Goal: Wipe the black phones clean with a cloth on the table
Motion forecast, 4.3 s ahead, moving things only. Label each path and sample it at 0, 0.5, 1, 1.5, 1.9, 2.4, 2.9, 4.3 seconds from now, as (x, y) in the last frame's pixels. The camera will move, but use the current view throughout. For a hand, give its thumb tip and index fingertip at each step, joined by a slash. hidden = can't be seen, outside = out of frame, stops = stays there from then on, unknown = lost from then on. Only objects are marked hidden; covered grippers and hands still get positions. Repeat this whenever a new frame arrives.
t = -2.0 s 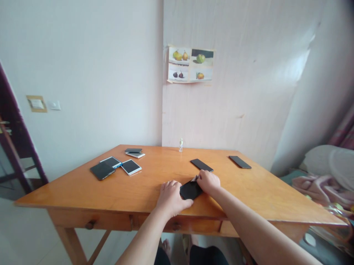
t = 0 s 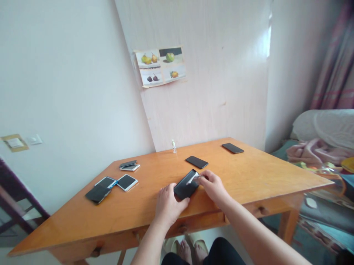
black phone case with white cartoon print: (186, 185) (193, 195) (197, 224) outside outside outside (173, 253) outside
small white wiping cloth: (194, 177) (207, 188) (197, 214) (190, 219) (194, 212) (188, 219) (187, 256) (192, 217)
left hand: (186, 200)/(178, 187) (194, 222)/(178, 201) unknown
right hand: (199, 180)/(198, 182) (211, 185)/(214, 188) (201, 208)/(204, 206) (194, 223)/(192, 227) (199, 215)/(198, 219) (194, 221)/(194, 227) (197, 254)/(194, 258) (199, 223)/(200, 229)

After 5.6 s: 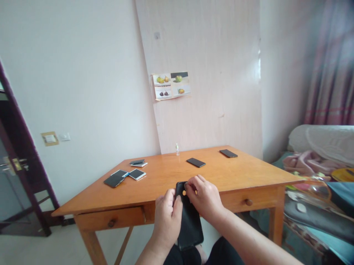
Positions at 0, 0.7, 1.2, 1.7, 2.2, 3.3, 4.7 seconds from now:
black phone case with white cartoon print: (189, 216) (186, 209) (171, 192) (179, 195) (182, 209) (189, 218) (190, 218)
small white wiping cloth: hidden (186, 189) (186, 201) (194, 188) (194, 193) (195, 189) (188, 194)
left hand: (179, 198)/(181, 200) (176, 193)/(177, 193) (162, 186)/(163, 186) (173, 192)/(157, 179) (178, 194)/(179, 200) (184, 198)/(184, 205) (184, 195)/(187, 201)
right hand: (190, 187)/(190, 190) (190, 189)/(191, 192) (188, 201)/(190, 201) (199, 189)/(195, 188) (198, 193)/(195, 195) (195, 188)/(195, 190) (192, 205)/(183, 199)

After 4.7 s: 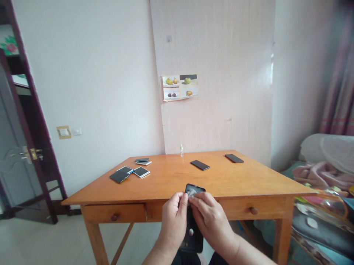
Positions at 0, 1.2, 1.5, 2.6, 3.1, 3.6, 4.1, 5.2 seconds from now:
black phone case with white cartoon print: (193, 219) (190, 217) (183, 208) (189, 213) (191, 214) (184, 210) (180, 209) (186, 205)
small white wiping cloth: (192, 195) (193, 189) (187, 210) (186, 210) (187, 209) (183, 219) (185, 219) (189, 216)
left hand: (188, 196)/(191, 202) (187, 195)/(189, 198) (179, 190)/(180, 197) (183, 194)/(184, 202) (184, 194)/(186, 204) (177, 191)/(179, 199) (173, 189)/(174, 199) unknown
right hand: (195, 207)/(187, 200) (197, 192)/(193, 193) (194, 213)/(191, 214) (192, 211)/(189, 211) (191, 212)/(190, 215) (191, 214)/(190, 218) (194, 217)/(193, 219) (191, 209)/(189, 217)

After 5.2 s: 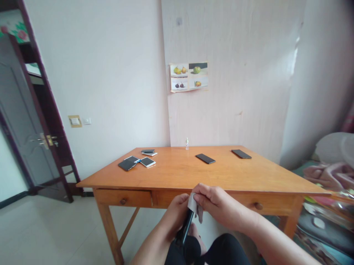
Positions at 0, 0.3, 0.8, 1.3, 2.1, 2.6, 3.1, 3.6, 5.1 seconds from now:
black phone case with white cartoon print: (191, 194) (193, 193) (194, 192) (200, 192) (198, 197) (198, 198) (196, 198) (198, 199) (189, 195)
small white wiping cloth: (195, 205) (205, 189) (212, 176) (215, 180) (204, 186) (203, 191) (199, 196) (194, 197) (210, 186)
right hand: (198, 198)/(195, 206) (206, 183)/(207, 190) (216, 174)/(212, 178) (217, 177)/(218, 174) (207, 188)/(205, 191) (206, 189)/(203, 193) (203, 190)/(201, 194) (197, 198)/(195, 201) (211, 186)/(207, 191)

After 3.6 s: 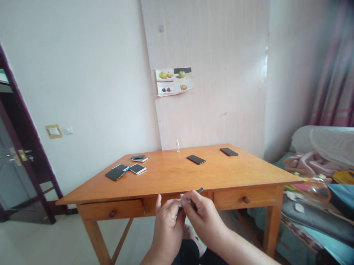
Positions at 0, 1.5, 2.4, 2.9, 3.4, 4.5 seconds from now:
black phone case with white cartoon print: (188, 202) (179, 199) (186, 208) (181, 206) (180, 208) (182, 211)
small white wiping cloth: (183, 200) (199, 187) (193, 205) (181, 201) (186, 195) (183, 200)
left hand: (183, 210)/(189, 206) (168, 198)/(169, 193) (185, 209)/(187, 206) (184, 209)/(184, 212) (182, 210)/(183, 213) (185, 209)/(186, 213)
right hand: (187, 201)/(185, 204) (200, 187)/(197, 192) (195, 204)/(195, 206) (186, 202)/(180, 198) (188, 195)/(183, 197) (186, 199)/(183, 205)

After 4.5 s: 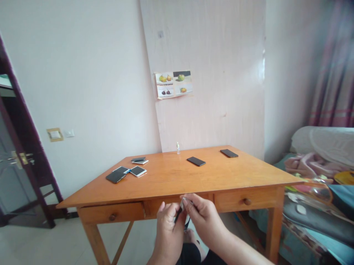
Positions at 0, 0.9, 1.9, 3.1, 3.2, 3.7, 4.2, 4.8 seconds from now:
black phone case with white cartoon print: (183, 213) (180, 212) (191, 200) (186, 203) (186, 204) (185, 203) (184, 204) (187, 205)
small white wiping cloth: (184, 202) (190, 203) (183, 203) (192, 194) (199, 187) (198, 188) (194, 192) (206, 191)
left hand: (186, 211)/(186, 215) (173, 202)/(175, 200) (182, 209)/(184, 213) (182, 212)/(183, 212) (182, 212)/(182, 211) (180, 212)/(180, 211) (180, 211)/(182, 211) (180, 209)/(181, 207)
right hand: (186, 200)/(183, 207) (189, 203)/(182, 203) (187, 201)/(183, 207) (193, 193)/(190, 197) (198, 187)/(196, 192) (197, 188)/(195, 194) (193, 191)/(192, 199) (204, 189)/(204, 197)

